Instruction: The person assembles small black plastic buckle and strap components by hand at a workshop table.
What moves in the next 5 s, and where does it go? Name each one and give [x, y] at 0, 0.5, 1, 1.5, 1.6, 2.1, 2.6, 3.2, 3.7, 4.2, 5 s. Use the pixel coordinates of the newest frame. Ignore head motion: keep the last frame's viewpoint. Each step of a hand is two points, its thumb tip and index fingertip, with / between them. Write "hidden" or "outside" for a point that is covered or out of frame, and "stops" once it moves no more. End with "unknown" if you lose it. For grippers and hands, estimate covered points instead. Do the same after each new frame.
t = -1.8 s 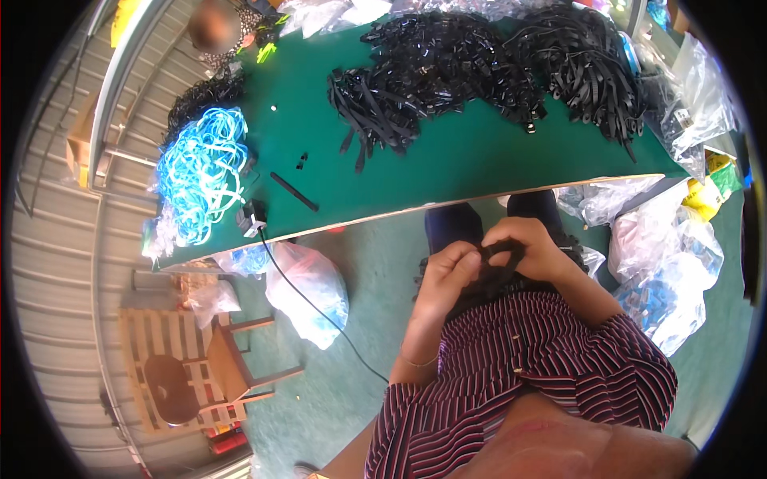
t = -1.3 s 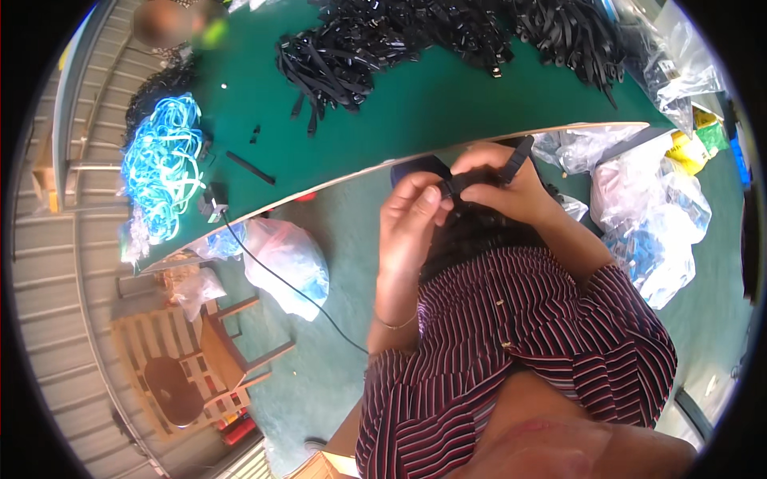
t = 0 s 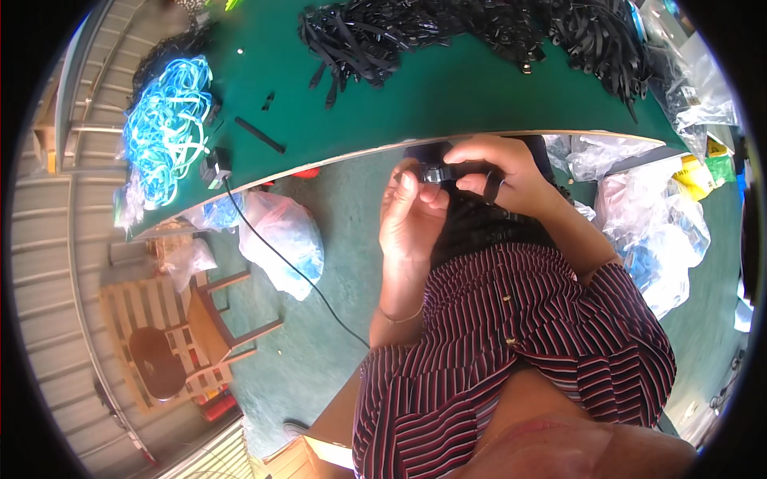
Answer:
black strap with buckle: [455, 172] [447, 178] [450, 182] [454, 192] [456, 193] [457, 196] [448, 200] [445, 187] [451, 196] [460, 199] [461, 199]
left hand: [401, 177]/[413, 162] [434, 183]/[441, 179] [422, 192]/[439, 208] [427, 199]/[448, 216] [432, 198]/[452, 216] [434, 194]/[448, 217] [423, 199]/[442, 221] [427, 186]/[440, 197] [432, 197]/[451, 208] [437, 200]/[446, 195] [442, 197]/[450, 201]
right hand: [460, 182]/[454, 156] [478, 167]/[460, 147] [472, 171]/[466, 179] [475, 179]/[470, 191] [471, 185]/[469, 197] [470, 188]/[469, 198] [465, 191]/[464, 201] [460, 181]/[455, 190] [461, 190]/[456, 194] [485, 192]/[480, 201] [469, 206]/[463, 192]

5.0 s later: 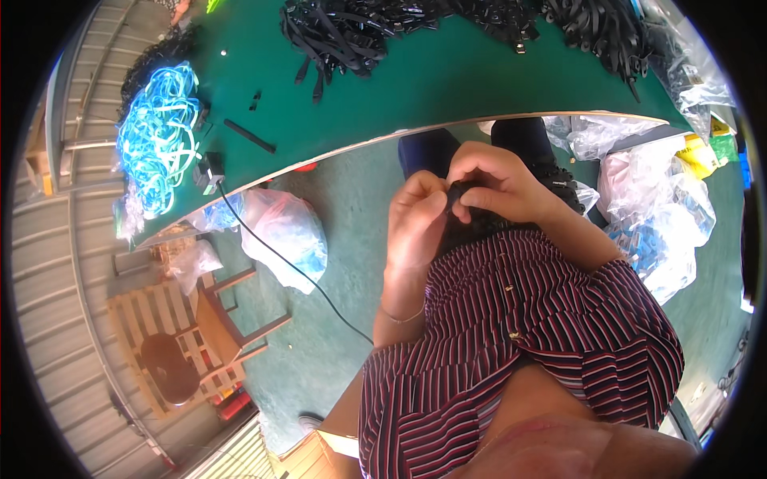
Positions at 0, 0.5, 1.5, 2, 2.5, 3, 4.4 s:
black strap with buckle: [457, 193] [466, 183] [486, 210] [476, 183] [496, 219] hidden hidden
left hand: [435, 192]/[445, 195] [441, 188]/[458, 189] [477, 213]/[476, 215] [451, 176]/[473, 185] [429, 251]/[430, 232] [420, 228]/[417, 209] [390, 92]/[391, 81]
right hand: [465, 200]/[458, 184] [467, 191]/[461, 175] [499, 199]/[510, 217] [496, 176]/[497, 158] [554, 205]/[554, 198] [586, 29]/[597, 27] [550, 94]/[542, 77]

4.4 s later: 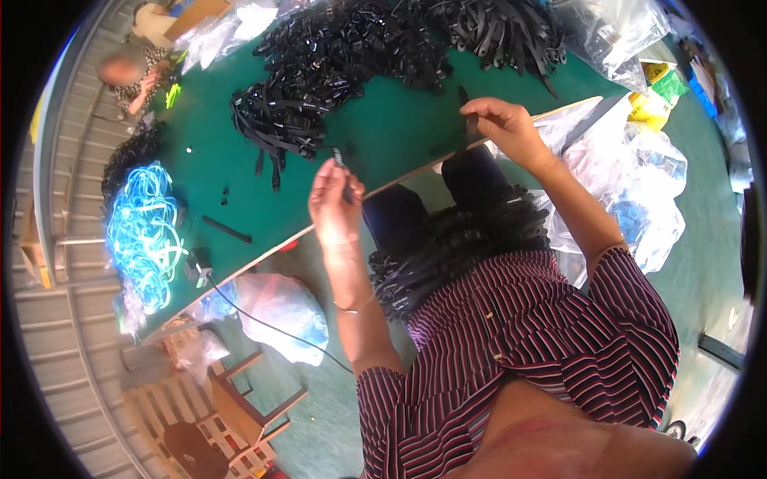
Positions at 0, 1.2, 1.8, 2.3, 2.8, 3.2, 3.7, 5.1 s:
plain black strap: [469, 120] [442, 179] [503, 148] [496, 135] [454, 146] [440, 177] [444, 196] [436, 203]
black strap with clip: [343, 174] [431, 181] [488, 124] [480, 129] [436, 141] [418, 187] [425, 209] [422, 214]
small black plastic buckle: hidden hidden hidden [396, 101] [424, 167] [412, 201] [409, 207] [412, 214]
left hand: [334, 169]/[333, 158] [462, 224]/[465, 214] [431, 92]/[419, 82] [402, 103]/[395, 98] [412, 175]/[414, 165] [386, 197]/[414, 194] [381, 203]/[419, 203] [402, 217]/[407, 211]
right hand: [477, 123]/[465, 110] [435, 156]/[422, 169] [499, 131]/[483, 133] [490, 138]/[479, 141] [448, 151]/[437, 156] [441, 188]/[435, 201] [445, 206]/[441, 219] [428, 222]/[423, 207]

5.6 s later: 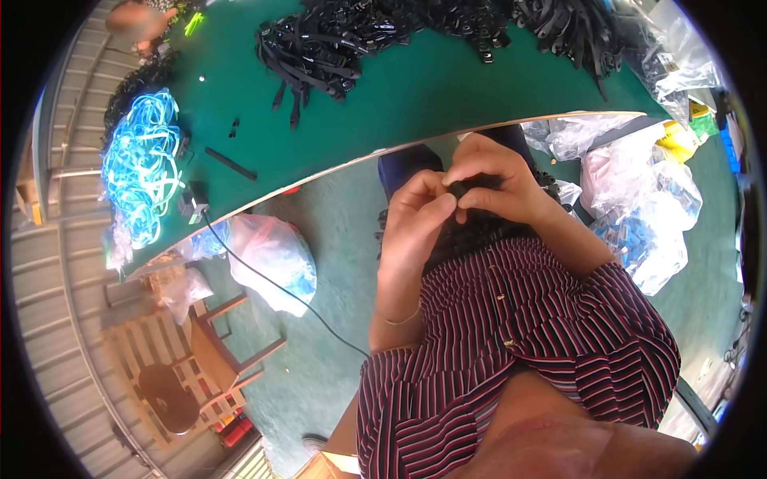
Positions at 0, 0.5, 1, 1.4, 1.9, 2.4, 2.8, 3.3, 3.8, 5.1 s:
plain black strap: [470, 184] [477, 168] [492, 191] [467, 192] [458, 183] [456, 173] [423, 184] [438, 178] [437, 184] [442, 184]
black strap with clip: [457, 192] [442, 184] [468, 215] [443, 230] hidden hidden hidden hidden hidden hidden
small black plastic buckle: [453, 190] [441, 180] [451, 187] [460, 193] [442, 191] [428, 183] [394, 181] [413, 177] [425, 184] [436, 189]
left hand: [448, 196]/[444, 199] [446, 191]/[434, 176] [474, 208]/[469, 217] [438, 193]/[458, 205] [432, 196]/[444, 200] [416, 191]/[422, 177] [400, 193]/[400, 175] [425, 181]/[426, 177] [402, 185]/[430, 190] [423, 185]/[430, 180]
right hand: [462, 202]/[452, 180] [477, 161]/[471, 159] [476, 197]/[488, 212] [470, 192]/[474, 193] [456, 196]/[447, 175] [458, 193]/[452, 170] [445, 194]/[437, 178] [459, 179]/[453, 183] [445, 173]/[443, 184] [455, 185]/[448, 175]

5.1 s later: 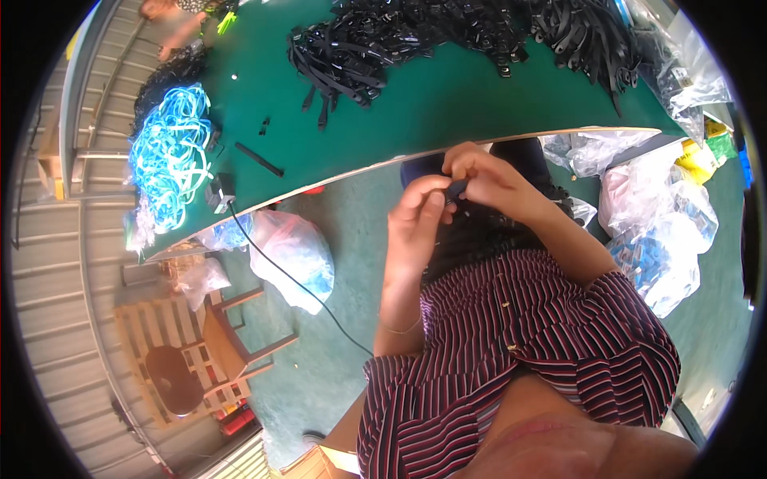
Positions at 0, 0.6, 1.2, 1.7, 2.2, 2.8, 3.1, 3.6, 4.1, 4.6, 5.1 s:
plain black strap: [457, 189] [452, 202] [452, 209] [481, 221] [467, 188] [486, 229] hidden hidden hidden hidden hidden
small black plastic buckle: [451, 193] [446, 205] [459, 215] [471, 224] [453, 200] hidden hidden hidden hidden hidden hidden
plain black strap: hidden hidden hidden hidden hidden hidden hidden hidden [555, 105] [474, 118] [483, 170]
black strap with clip: hidden hidden hidden hidden hidden hidden hidden hidden [331, 86] [404, 126] [467, 153]
left hand: [439, 189]/[446, 184] [435, 208]/[437, 210] [454, 213]/[447, 205] [452, 217]/[467, 224] [440, 198]/[455, 200] [423, 267]/[423, 254] [422, 270]/[420, 257] [389, 163]/[385, 157] [351, 94]/[340, 96] [435, 158]/[435, 155] [485, 226]/[482, 221]
right hand: [468, 190]/[462, 181] [453, 215]/[445, 196] [456, 204]/[468, 211] [496, 209]/[504, 224] [469, 204]/[460, 182] [532, 219]/[532, 204] [562, 125]/[565, 120] [572, 53]/[575, 51] [560, 107]/[562, 109] [451, 159]/[453, 156] [484, 133]/[454, 137]

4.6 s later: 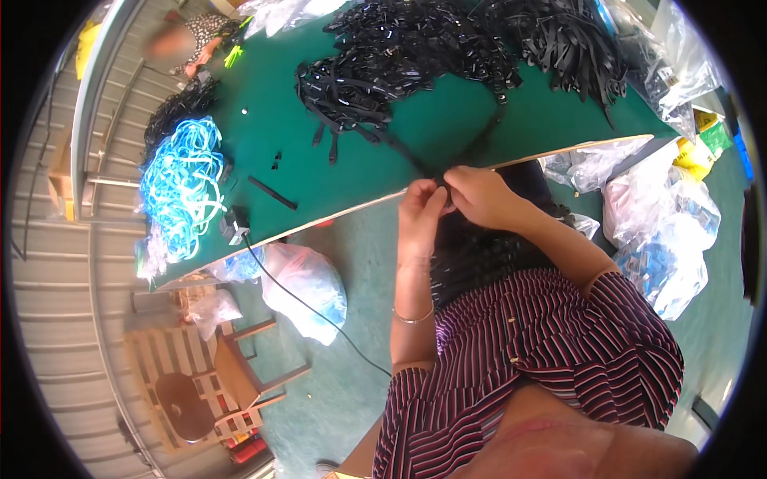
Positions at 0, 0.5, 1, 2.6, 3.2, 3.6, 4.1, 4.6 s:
plain black strap: [475, 146] [485, 196] [537, 160] [480, 216] [500, 205] [477, 216] [475, 224] [487, 215]
black strap with clip: [410, 158] [469, 181] [531, 138] [468, 211] [486, 218] [464, 222] [465, 239] [470, 235]
small black plastic buckle: hidden hidden hidden [459, 205] [478, 221] [458, 224] [461, 237] [467, 230]
left hand: [440, 188]/[440, 185] [490, 249]/[487, 244] [499, 120]/[484, 115] [442, 204]/[464, 215] [467, 219]/[470, 219] [449, 222]/[455, 211] [451, 239]/[455, 240] [467, 233]/[465, 228]
right hand: [455, 187]/[457, 184] [484, 161]/[456, 166] [537, 143]/[522, 144] [482, 214]/[469, 194] [503, 202]/[497, 208] [480, 212]/[471, 213] [472, 242]/[467, 229] [482, 208]/[479, 205]

